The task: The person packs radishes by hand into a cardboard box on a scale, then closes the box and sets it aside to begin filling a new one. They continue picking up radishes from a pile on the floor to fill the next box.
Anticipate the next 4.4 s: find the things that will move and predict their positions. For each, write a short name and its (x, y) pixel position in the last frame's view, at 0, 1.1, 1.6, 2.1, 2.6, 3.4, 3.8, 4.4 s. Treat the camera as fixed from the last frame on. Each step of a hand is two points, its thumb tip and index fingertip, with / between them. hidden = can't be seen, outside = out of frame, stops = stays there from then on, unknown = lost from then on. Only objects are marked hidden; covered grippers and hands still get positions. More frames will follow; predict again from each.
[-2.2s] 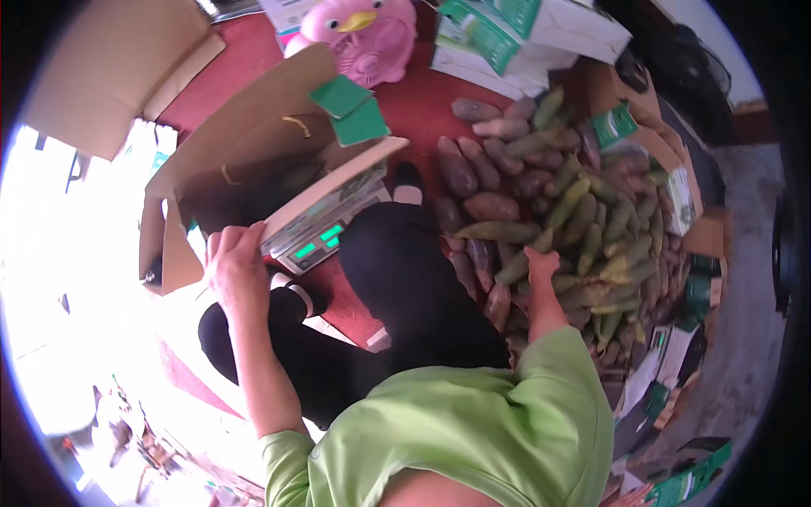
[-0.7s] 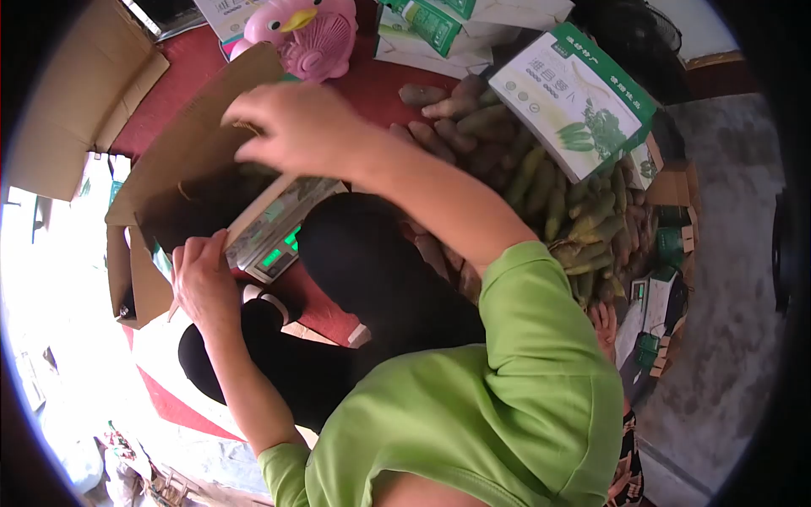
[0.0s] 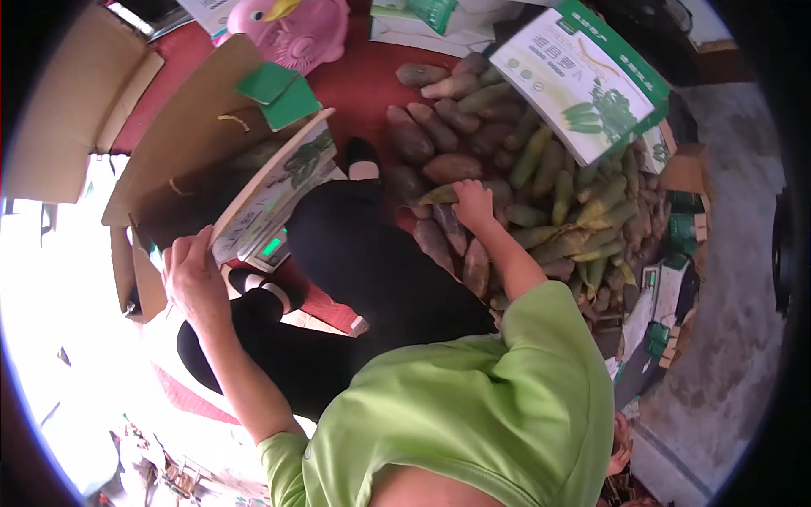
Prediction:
green and white cardboard radish box: (222, 177) (194, 195) (193, 196) (207, 176) (235, 161) (236, 161) (222, 173) (194, 193)
long green radish: (446, 195) (469, 155) outside hidden hidden hidden hidden hidden
green radish: hidden hidden hidden hidden (616, 218) (616, 218) (595, 194) (549, 163)
right hand: (459, 203)/(456, 189) (455, 147)/(465, 120) (255, 34)/outside (186, 190)/(179, 172) (448, 152)/(450, 145) (569, 227)/(570, 222) (552, 189)/(554, 191) (584, 114)/(578, 121)

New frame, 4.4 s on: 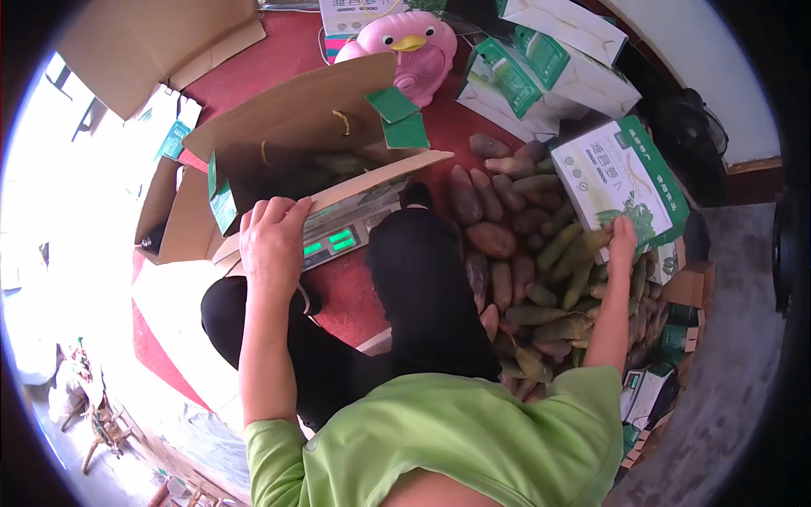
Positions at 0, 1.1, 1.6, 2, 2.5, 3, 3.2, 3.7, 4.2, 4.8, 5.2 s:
green and white cardboard radish box: (314, 165) (343, 159) (356, 164) (360, 160) (325, 154) (314, 160) (310, 162) (294, 162) (289, 165) (345, 158) (363, 164)
thick green radish: hidden (578, 325) (578, 325) (578, 325) (560, 325) (555, 284) (546, 209) (385, 103) (293, 146) hidden hidden
left hand: (298, 220)/(305, 201) (306, 211)/(312, 198) (304, 208)/(309, 197) (307, 208)/(313, 198) (303, 221)/(311, 203) (303, 227)/(311, 208) (303, 233)/(309, 211) (304, 248)/(313, 221) (304, 245)/(311, 221) (305, 225)/(314, 204) (301, 214)/(304, 195)
right hand: (617, 218)/(610, 223) (466, 139)/(466, 126) (553, 287)/(554, 285) (578, 320)/(588, 333) (573, 317)/(583, 329) (566, 282)/(586, 279) (576, 226)/(599, 213) (398, 122)/(416, 71) (291, 148)/(297, 113) (490, 190)/(492, 184) (534, 290)/(537, 288)

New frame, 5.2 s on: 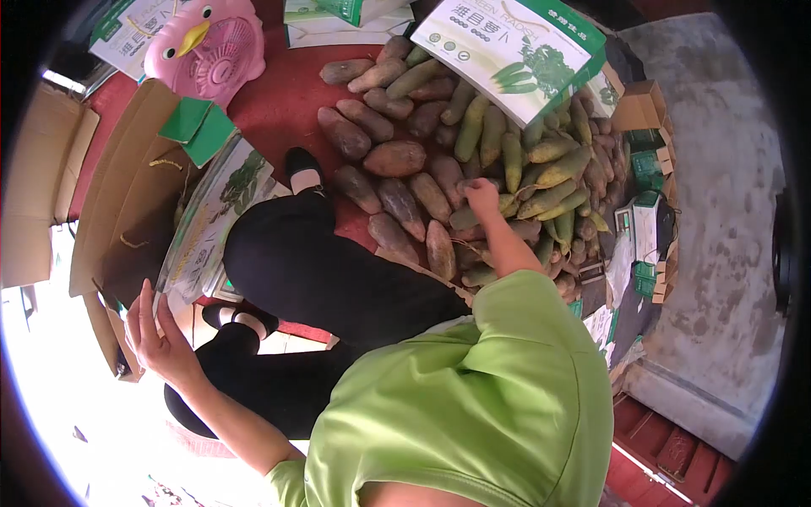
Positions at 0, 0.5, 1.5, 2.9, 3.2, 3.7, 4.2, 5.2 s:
green and white cardboard radish box: (175, 209) (178, 210) (161, 231) (126, 257) (129, 263) (143, 259) (166, 222) (150, 250)
green radish: (476, 214) (476, 214) (479, 211) (103, 190) (161, 189) hidden hidden hidden
right hand: (466, 187)/(469, 183) (515, 196)/(519, 186) (514, 193)/(522, 192) (70, 81)/(68, 109) (96, 215)/(112, 202) (319, 119)/(317, 119) (416, 220)/(419, 219) (471, 196)/(468, 176)

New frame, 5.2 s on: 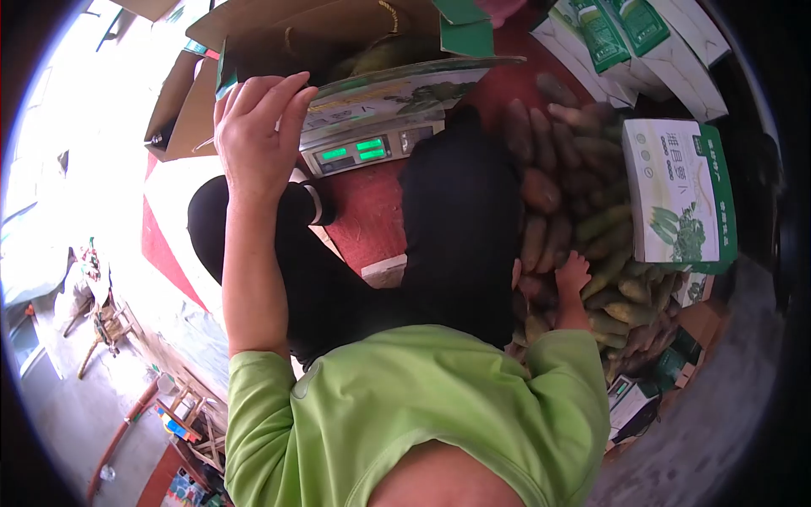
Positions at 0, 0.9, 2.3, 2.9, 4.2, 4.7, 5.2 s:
green and white cardboard radish box: (355, 66) (323, 37) (335, 57) (329, 52) (337, 55) stops
left hand: (312, 91)/(302, 79) (316, 113)/(304, 109) (282, 113)/(275, 106) (287, 111)/(278, 104) (297, 108)/(289, 99) (299, 108)/(294, 99) (271, 97)/(268, 85)
right hand: (561, 270)/(573, 254) (616, 210)/(642, 202) (544, 67)/(542, 61) (505, 1)/outside (494, 12)/(486, 19) (493, 11)/(486, 19) (501, 9)/(492, 15)

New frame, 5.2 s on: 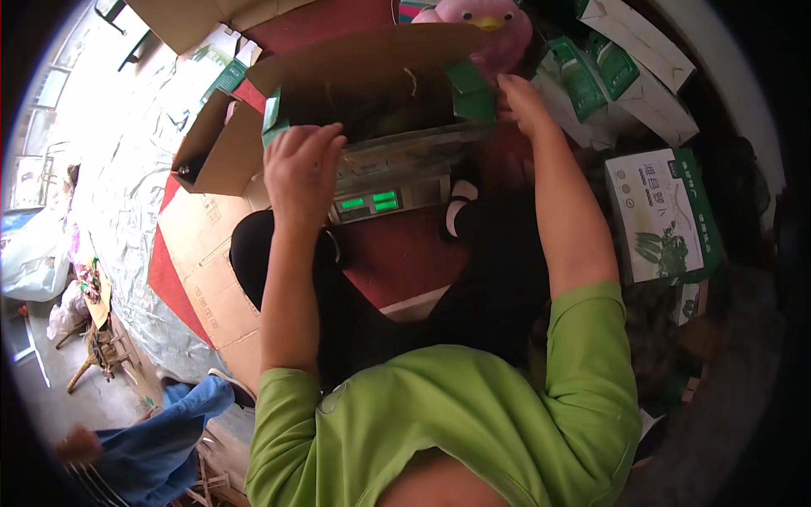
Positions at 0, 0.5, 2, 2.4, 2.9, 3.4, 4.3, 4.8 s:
green and white cardboard radish box: (378, 112) (379, 119) (342, 118) (201, 272) (234, 390) (242, 423) hidden hidden
left hand: (340, 141)/(338, 131) (221, 133)/(232, 120) (228, 173)/(244, 169) (178, 315)/(191, 302) (223, 425)/(234, 415) (217, 452)/(222, 445) (319, 293)/(316, 278) (292, 300)/(285, 287)
right hand: (499, 77)/(492, 81) (498, 74)/(491, 78) (453, 36)/(442, 40) (233, 135)/(246, 111) (242, 324)/(253, 285) (207, 302)/(208, 286) (587, 224)/(587, 218) (648, 286)/(650, 296)

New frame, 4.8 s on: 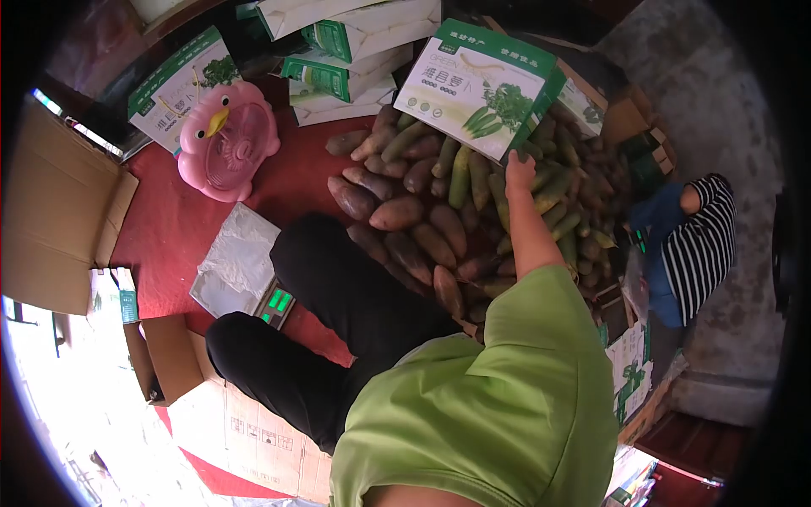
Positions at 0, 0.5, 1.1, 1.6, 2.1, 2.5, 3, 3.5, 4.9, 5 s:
green and white cardboard radish box: (479, 89) (479, 89) (479, 102) (479, 103) (465, 104) (459, 122) (304, 121) (187, 220) (219, 248) (220, 248)
left hand: (289, 420)/(277, 415) (278, 429)/(268, 428) (174, 403)/(167, 392) (167, 290)/(165, 273) (185, 258)/(189, 245) (180, 272)/(183, 261) (172, 276)/(157, 262) (160, 310)/(151, 307) (189, 301)/(187, 293) (189, 301)/(186, 294)
right hand: (510, 150)/(525, 153) (453, 174)/(459, 163) (531, 139)/(536, 136) (529, 124)/(528, 125) (502, 124)/(505, 123) (514, 123)/(514, 117) (435, 121)/(430, 104) (279, 165)/(268, 156) (477, 204)/(480, 195) (487, 195)/(494, 182)

